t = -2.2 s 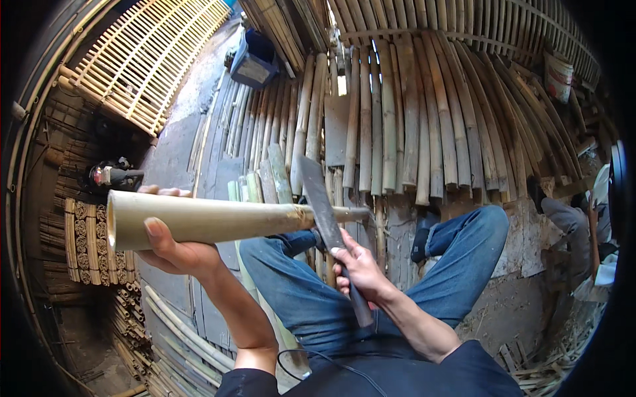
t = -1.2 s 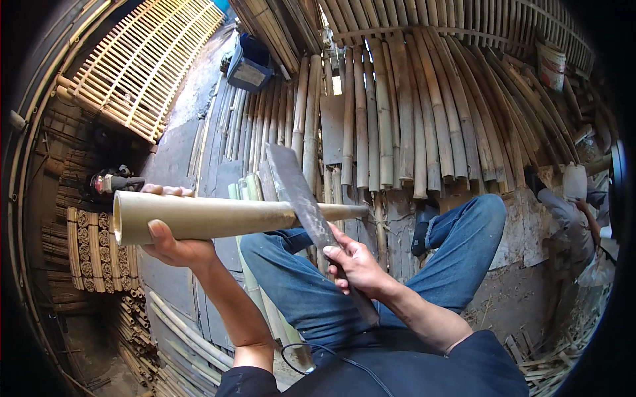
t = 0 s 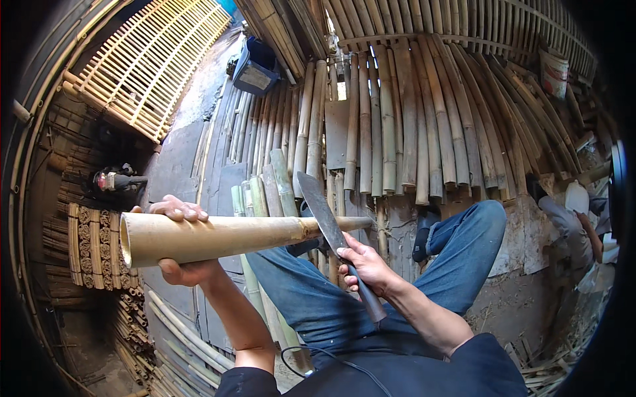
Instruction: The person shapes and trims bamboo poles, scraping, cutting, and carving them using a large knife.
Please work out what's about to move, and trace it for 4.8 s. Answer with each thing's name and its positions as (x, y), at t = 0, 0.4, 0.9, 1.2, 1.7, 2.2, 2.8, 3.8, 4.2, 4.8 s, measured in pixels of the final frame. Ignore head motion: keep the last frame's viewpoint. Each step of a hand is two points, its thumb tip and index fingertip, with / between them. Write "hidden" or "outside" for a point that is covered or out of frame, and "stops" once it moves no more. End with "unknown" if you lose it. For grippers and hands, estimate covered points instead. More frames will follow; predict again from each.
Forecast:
pale bamboo pole: (253, 233) (248, 234) (241, 238) (253, 221) (272, 231) (269, 240) (263, 243) (264, 252) (271, 249) (263, 248)
large dark knife: (336, 241) (338, 244) (364, 236) (359, 233) (351, 257) (347, 259) (343, 259) (340, 260) (357, 264) (335, 262)
left hand: (162, 269)/(138, 198) (175, 239)/(143, 206) (173, 251)/(145, 212) (190, 227)/(158, 177) (197, 251)/(154, 198) (202, 264)/(154, 213) (204, 271)/(155, 219) (213, 303)/(162, 239) (230, 310)/(169, 245) (224, 305)/(170, 246)
right hand: (339, 251)/(337, 232) (350, 260)/(347, 243) (371, 255)/(368, 247) (362, 232)/(349, 227) (339, 234)/(337, 219) (331, 237)/(331, 219) (330, 238)/(331, 220) (328, 242)/(328, 223) (339, 237)/(342, 225) (324, 245)/(322, 226)

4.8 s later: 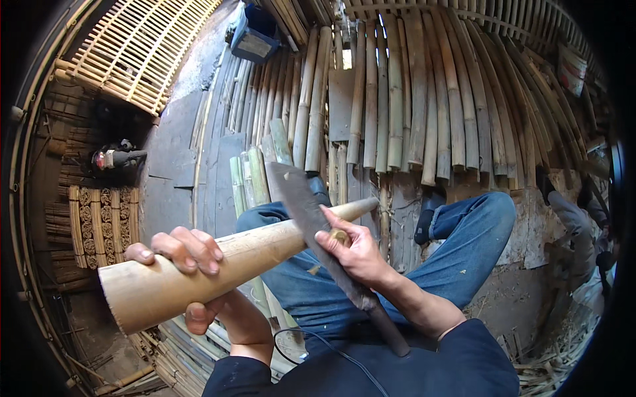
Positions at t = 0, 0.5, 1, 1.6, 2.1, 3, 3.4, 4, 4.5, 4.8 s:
large dark knife: (333, 253) (347, 251) (357, 257) (349, 251) (340, 262) (345, 252) (344, 264) (351, 256) (346, 255) (342, 256)
left hand: (206, 316)/(146, 257) (226, 328)/(157, 278) (226, 327)/(159, 281) (188, 293)/(130, 222) (182, 296)/(149, 249) (187, 261)/(154, 222) (191, 271)/(157, 232) (179, 294)/(137, 239) (180, 283)/(140, 248) (191, 296)/(143, 254)
right hand: (321, 236)/(321, 212) (328, 225)/(334, 205) (338, 233)/(341, 217) (336, 228)/(345, 206) (324, 237)/(330, 215) (330, 226)/(338, 209) (325, 240)/(326, 218) (338, 227)/(346, 206) (330, 227)/(336, 208) (326, 229)/(334, 209)

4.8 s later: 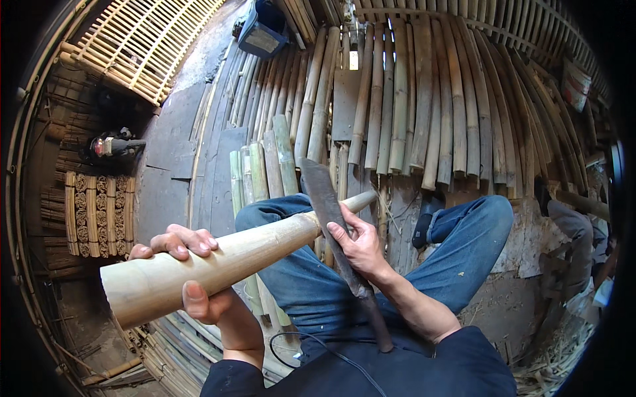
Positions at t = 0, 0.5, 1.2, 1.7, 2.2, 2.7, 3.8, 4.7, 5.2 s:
pale bamboo pole: (248, 250) (252, 247) (250, 253) (242, 262) (246, 251) (242, 263) (245, 256) (245, 249) (243, 258)
large dark knife: (343, 252) (346, 262) (340, 250) (307, 269) (344, 252) (342, 257) (337, 260) (320, 258) (333, 259)
left hand: (190, 287)/(139, 239) (189, 281)/(140, 228) (173, 288)/(148, 237) (177, 302)/(145, 250) (168, 274)/(149, 232) (184, 298)/(157, 252) (171, 288)/(139, 245) (166, 266)/(137, 235) (178, 292)/(139, 246)
right hand: (330, 224)/(337, 204) (325, 230)/(325, 211) (326, 222)/(335, 205) (304, 256)/(306, 223) (333, 221)/(340, 203) (323, 232)/(328, 214) (321, 233)/(324, 216) (311, 239)/(317, 215) (319, 232)/(326, 211)

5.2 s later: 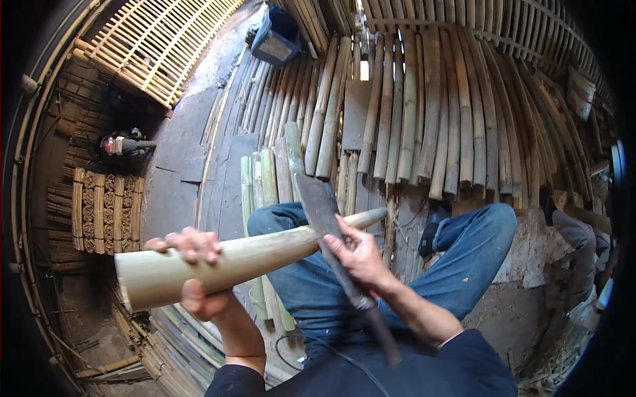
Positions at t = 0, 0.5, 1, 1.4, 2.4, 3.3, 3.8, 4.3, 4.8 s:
pale bamboo pole: (258, 255) (263, 262) (266, 258) (267, 266) (265, 254) (272, 210) (279, 195) (248, 198) (260, 267)
large dark knife: (341, 264) (337, 268) (334, 270) (358, 263) (391, 231) (401, 237) (405, 234) (417, 229) (395, 234)
left hand: (193, 285)/(156, 238) (201, 298)/(164, 251) (202, 289)/(166, 243) (218, 308)/(181, 261) (195, 294)/(176, 244) (285, 213)/(262, 195) (329, 209)/(312, 185) (269, 190)/(266, 187) (186, 275)/(196, 276)
right hand: (328, 237)/(335, 217) (328, 240)/(335, 221) (321, 242)/(327, 220) (338, 239)/(342, 223) (380, 195)/(378, 183) (393, 202)/(393, 196) (398, 196)/(396, 197) (415, 192)/(415, 190) (383, 224)/(392, 190)

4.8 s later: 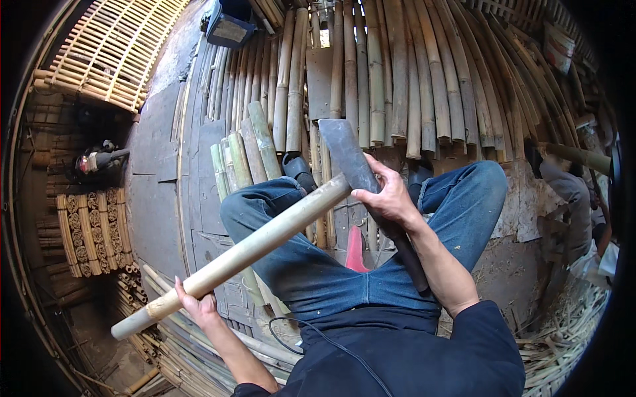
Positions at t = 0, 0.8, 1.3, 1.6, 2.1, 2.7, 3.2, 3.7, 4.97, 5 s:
pale bamboo pole: (243, 254) (260, 264) (267, 251) (267, 250) (270, 247) (271, 250) (269, 252) (268, 253) (285, 257) (285, 257)
large dark knife: (373, 200) (363, 202) (385, 239) (396, 239) (387, 217) (380, 174) (369, 169) (364, 179) (356, 164) (355, 168)
left hand: (173, 277)/(183, 276) (306, 234)/(288, 199) (296, 220)/(277, 194) (299, 218)/(279, 192) (301, 225)/(285, 213) (298, 236)/(287, 223) (297, 239)/(289, 223) (296, 243)/(288, 226) (312, 240)/(299, 224) (311, 242)/(298, 226)
right hand: (358, 192)/(364, 154) (346, 194)/(350, 165) (381, 230)/(376, 216) (391, 243)/(388, 221) (390, 233)/(387, 234) (386, 199)/(393, 160) (375, 187)/(379, 150) (369, 197)/(373, 160) (353, 170)/(357, 140) (354, 176)/(359, 145)

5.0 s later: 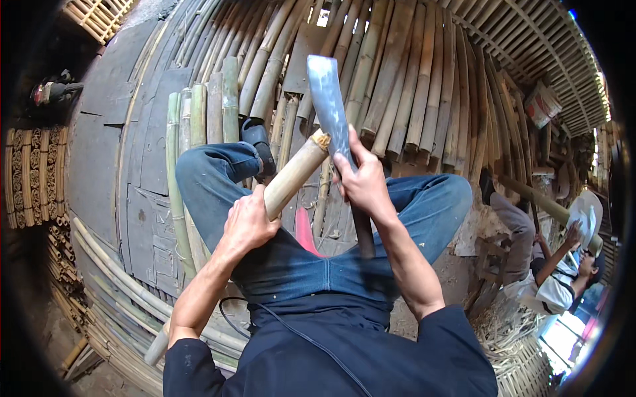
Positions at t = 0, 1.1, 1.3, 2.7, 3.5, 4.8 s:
large dark knife: (342, 153) (327, 156) (351, 160) (385, 140) (429, 138) (450, 115)
left hand: (276, 221)/(263, 200) (282, 218)/(270, 200) (277, 218)/(266, 201) (286, 225)/(277, 204) (284, 216)/(275, 197) (281, 214)/(272, 192)
right hand: (341, 161)/(351, 132) (326, 159)/(336, 130) (346, 176)/(365, 138) (396, 146)/(395, 136) (426, 192)/(422, 163) (450, 171)/(458, 134)

